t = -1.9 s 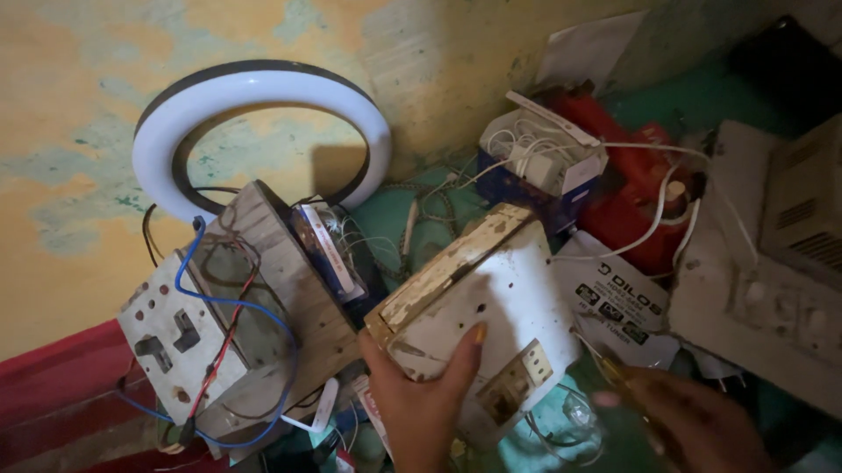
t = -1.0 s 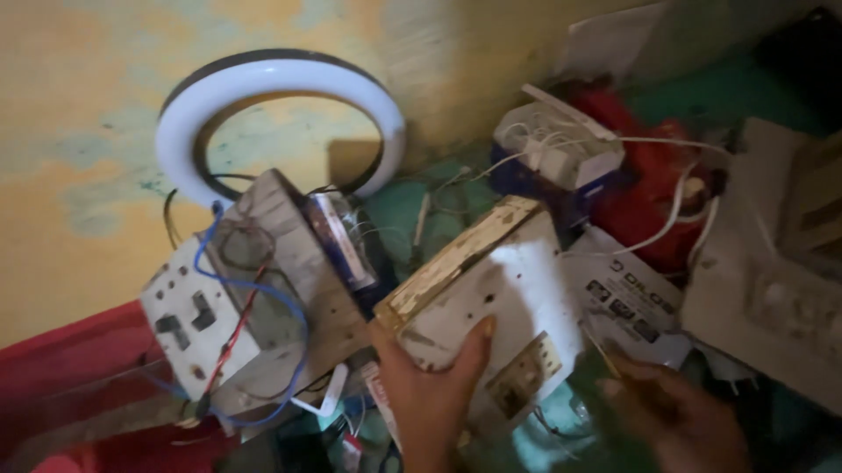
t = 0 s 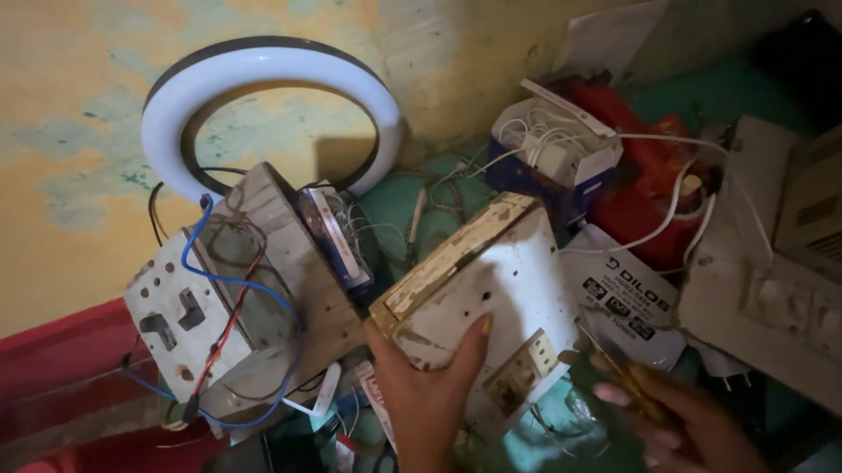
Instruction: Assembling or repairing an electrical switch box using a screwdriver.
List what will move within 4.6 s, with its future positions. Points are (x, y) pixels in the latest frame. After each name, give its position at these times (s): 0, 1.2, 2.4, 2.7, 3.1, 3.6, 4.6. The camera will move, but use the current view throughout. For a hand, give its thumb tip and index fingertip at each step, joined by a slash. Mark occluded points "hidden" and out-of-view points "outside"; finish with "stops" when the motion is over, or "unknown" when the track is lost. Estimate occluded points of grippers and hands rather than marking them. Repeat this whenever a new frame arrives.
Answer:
yellow-handled screwdriver: (625, 381) (614, 359) (628, 318) (612, 337) (638, 321) (616, 343) (630, 345)
left hand: (484, 324)/(418, 300) (490, 326)/(423, 300) (488, 331)/(424, 308) (489, 329)/(423, 307) (494, 330)/(425, 308) (501, 332)/(425, 303) (501, 331)/(426, 298)
right hand: (647, 375)/(604, 369) (626, 367)/(620, 364) (584, 324)/(591, 325) (586, 323)/(588, 320) (590, 328)/(595, 331) (588, 326)/(594, 326) (599, 333)/(604, 326)

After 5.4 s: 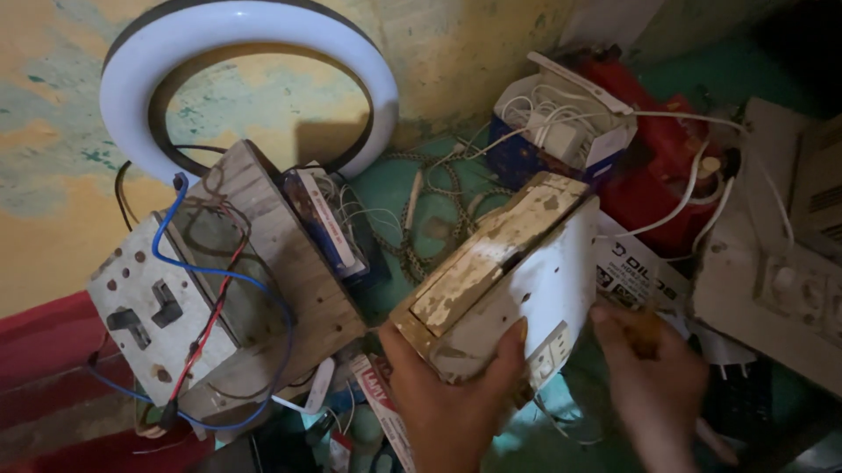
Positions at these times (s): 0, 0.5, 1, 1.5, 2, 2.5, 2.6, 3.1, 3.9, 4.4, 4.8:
yellow-handled screwdriver: (642, 331) (630, 337) (653, 314) (645, 320) (628, 339) (652, 318) (652, 317) (631, 338) (664, 337) (637, 369) (635, 364)
left hand: (519, 326)/(427, 289) (518, 327)/(432, 293) (522, 329)/(438, 298) (521, 329)/(437, 295) (520, 334)/(441, 298) (523, 332)/(442, 299) (523, 331)/(443, 299) (523, 334)/(444, 295) (508, 326)/(424, 292) (505, 329)/(425, 299) (509, 330)/(427, 299)
right hand: (599, 319)/(605, 316) (599, 316)/(604, 308) (600, 319)/(601, 322) (597, 322)/(600, 317) (595, 320)/(596, 320) (602, 324)/(604, 321) (603, 319)/(603, 319) (599, 319)/(600, 319) (681, 342)/(670, 337) (656, 350)/(641, 359) (658, 352)/(641, 358)

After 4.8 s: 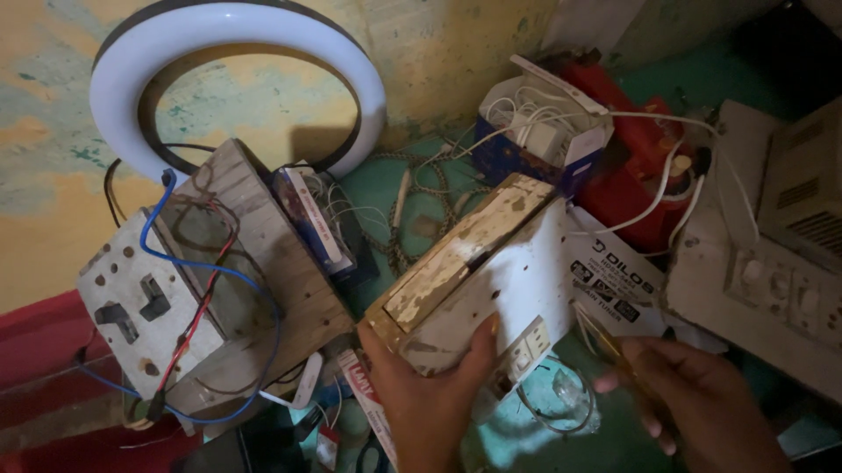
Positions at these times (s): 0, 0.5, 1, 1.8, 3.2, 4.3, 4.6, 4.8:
yellow-handled screwdriver: (621, 360) (620, 362) (618, 360) (609, 347) (617, 354) (609, 353) (611, 359) (610, 352)
left hand: (492, 325)/(414, 296) (490, 325)/(410, 292) (499, 330)/(418, 292) (505, 338)/(425, 302) (493, 333)/(409, 294) stops
right hand: (642, 347)/(627, 354) (641, 347)/(626, 355) (632, 345)/(614, 362) (607, 368)/(614, 358) (642, 367)/(626, 353) (630, 362)/(617, 355) (640, 350)/(619, 372) (626, 353)/(623, 372)

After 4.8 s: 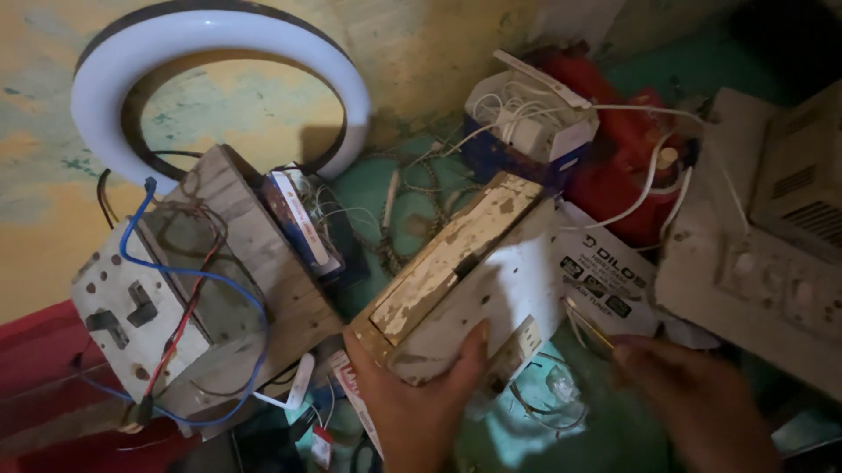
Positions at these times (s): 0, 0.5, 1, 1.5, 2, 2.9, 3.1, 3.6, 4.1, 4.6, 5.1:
left hand: (484, 333)/(401, 292) (488, 331)/(404, 293) (481, 326)/(400, 293) (479, 324)/(396, 292) stops
right hand: (624, 346)/(622, 364) (610, 364)/(616, 356) (636, 354)/(635, 380) (638, 365)/(643, 365) (633, 369)/(642, 356) (642, 353)/(635, 351) (643, 349)/(633, 351) (647, 348)/(630, 349) (635, 346)/(631, 351) (623, 367)/(624, 353) (632, 355)/(629, 338)

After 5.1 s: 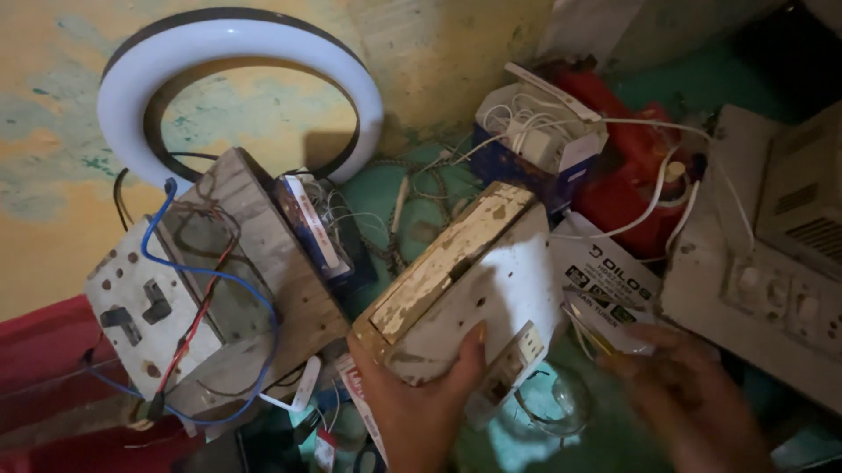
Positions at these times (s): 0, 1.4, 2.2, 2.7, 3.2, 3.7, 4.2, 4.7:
yellow-handled screwdriver: (606, 349) (599, 370) (608, 363) (609, 358) (616, 359) (613, 359) (606, 355) (604, 355)
right hand: (633, 376)/(630, 358) (624, 364)/(622, 384) (639, 369)/(626, 374) (640, 364)/(628, 369) (646, 362)/(631, 368) (647, 366)/(633, 369) (618, 375)/(623, 371) (628, 367)/(621, 368)

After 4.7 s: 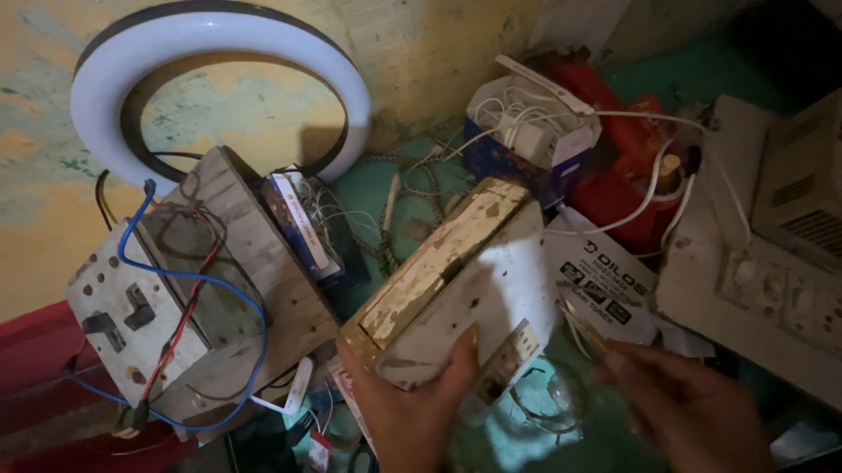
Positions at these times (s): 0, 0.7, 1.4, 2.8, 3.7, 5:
yellow-handled screwdriver: (603, 349) (607, 346) (592, 312) (583, 324) (584, 311) (602, 317)
right hand: (627, 362)/(621, 362) (619, 374)/(622, 361) (569, 318)/(570, 316) (562, 314)/(563, 303) (557, 317)/(563, 310) (560, 316)/(571, 319)

